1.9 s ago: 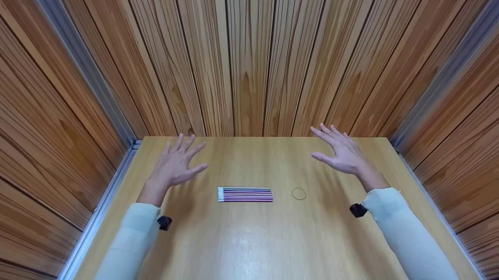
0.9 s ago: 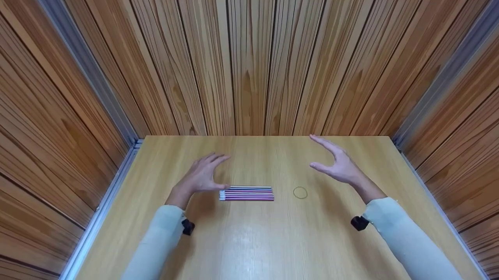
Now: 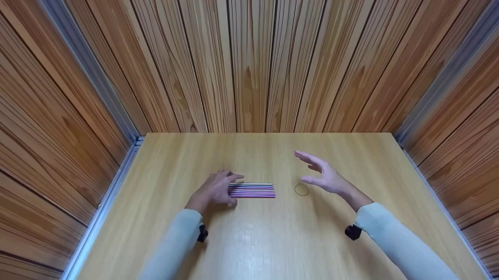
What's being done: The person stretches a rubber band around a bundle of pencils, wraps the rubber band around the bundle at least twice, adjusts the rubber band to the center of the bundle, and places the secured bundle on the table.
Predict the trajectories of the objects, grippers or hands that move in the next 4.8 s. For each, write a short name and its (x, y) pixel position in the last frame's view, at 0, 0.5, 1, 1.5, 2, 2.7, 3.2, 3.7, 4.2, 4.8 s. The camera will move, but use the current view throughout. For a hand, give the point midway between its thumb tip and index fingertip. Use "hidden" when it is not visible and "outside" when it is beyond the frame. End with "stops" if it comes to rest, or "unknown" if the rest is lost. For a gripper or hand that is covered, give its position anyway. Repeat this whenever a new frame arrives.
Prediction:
bundle of colored pencils: (248, 191) (248, 192) (249, 193) (248, 192) (247, 191) (246, 188) (246, 190) (245, 177) (245, 171) (252, 166)
left hand: (244, 190) (242, 194) (243, 196) (243, 198) (242, 197) (241, 197) (240, 194) (243, 183) (241, 178) (248, 173)
right hand: (303, 165) (302, 166) (298, 161) (296, 157) (293, 159) (291, 162) (291, 163) (293, 157) (292, 160) (282, 170)

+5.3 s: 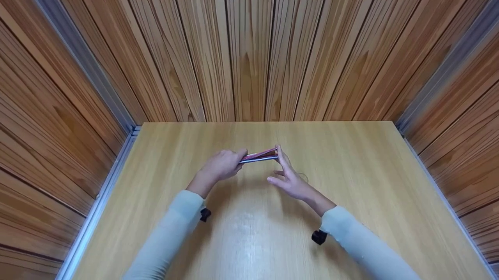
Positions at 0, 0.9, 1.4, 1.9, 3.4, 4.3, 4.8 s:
bundle of colored pencils: (251, 158) (250, 157) (250, 159) (244, 158) (240, 161) stops
left hand: (248, 162) (249, 162) (250, 164) (242, 163) (238, 166) stops
right hand: (276, 160) (278, 159) (277, 160) (290, 156) (306, 186) (304, 174) (301, 165)

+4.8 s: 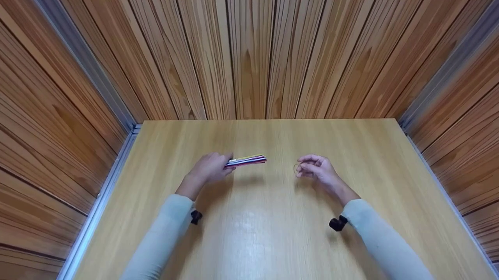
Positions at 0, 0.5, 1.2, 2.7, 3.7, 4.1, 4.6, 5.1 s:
bundle of colored pencils: (239, 162) (239, 161) (239, 161) (260, 168) (256, 170) (254, 168) (246, 156) (245, 151)
yellow rubber band: (299, 168) (300, 167) (295, 169) (280, 163) (275, 161) (272, 160) (268, 168) (277, 167)
left hand: (237, 167) (237, 167) (237, 166) (259, 171) (261, 171) (258, 170) (248, 157) (249, 157)
right hand: (302, 164) (299, 168) (288, 170) (273, 164) (269, 165) (267, 164) (262, 174) (264, 169)

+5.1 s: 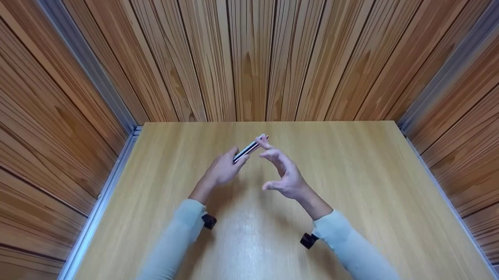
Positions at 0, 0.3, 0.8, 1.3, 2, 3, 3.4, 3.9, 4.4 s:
bundle of colored pencils: (245, 152) (244, 150) (250, 151) (260, 164) (259, 172) (249, 147) (255, 151) (254, 155) (253, 156)
yellow rubber band: (277, 167) (281, 163) (286, 158) (280, 159) (274, 163) (284, 158) (290, 150) (279, 151) (277, 152)
left hand: (249, 159) (248, 157) (250, 157) (258, 166) (263, 173) (253, 155) (255, 156) (252, 158) (250, 159)
right hand: (264, 170) (275, 157) (282, 150) (271, 159) (268, 166) (277, 151) (286, 141) (275, 154) (279, 154)

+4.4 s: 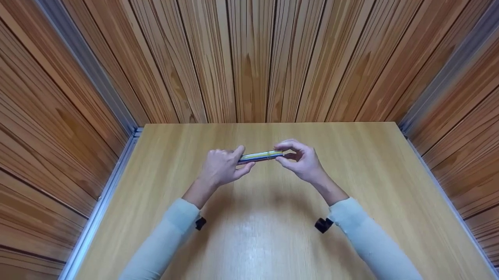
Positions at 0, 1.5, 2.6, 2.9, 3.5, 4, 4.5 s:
bundle of colored pencils: (253, 158) (265, 155) (265, 157) (265, 156) (268, 156) stops
left hand: (250, 160) (257, 158) (259, 158) (258, 157) (260, 158) stops

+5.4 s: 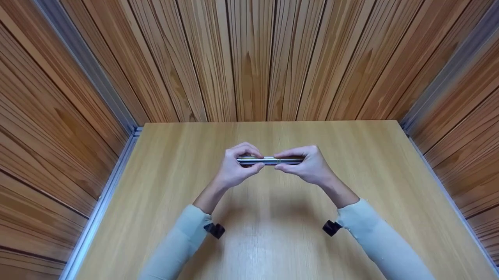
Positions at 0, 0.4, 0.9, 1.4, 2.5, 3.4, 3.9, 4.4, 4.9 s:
bundle of colored pencils: (271, 161) (269, 159) (270, 163) (268, 162) (266, 159) (270, 155) (268, 155) (268, 154) (270, 174)
yellow rubber band: (278, 161) (275, 159) (275, 163) (272, 162) (267, 159) (273, 155) (270, 155) (270, 154) (272, 173)
left hand: (266, 161) (261, 160) (265, 164) (262, 163) (259, 160) (254, 157) (255, 155) (253, 156) (254, 175)
right hand: (279, 163) (283, 162) (279, 165) (279, 166) (285, 163) (294, 158) (289, 159) (289, 156) (289, 174)

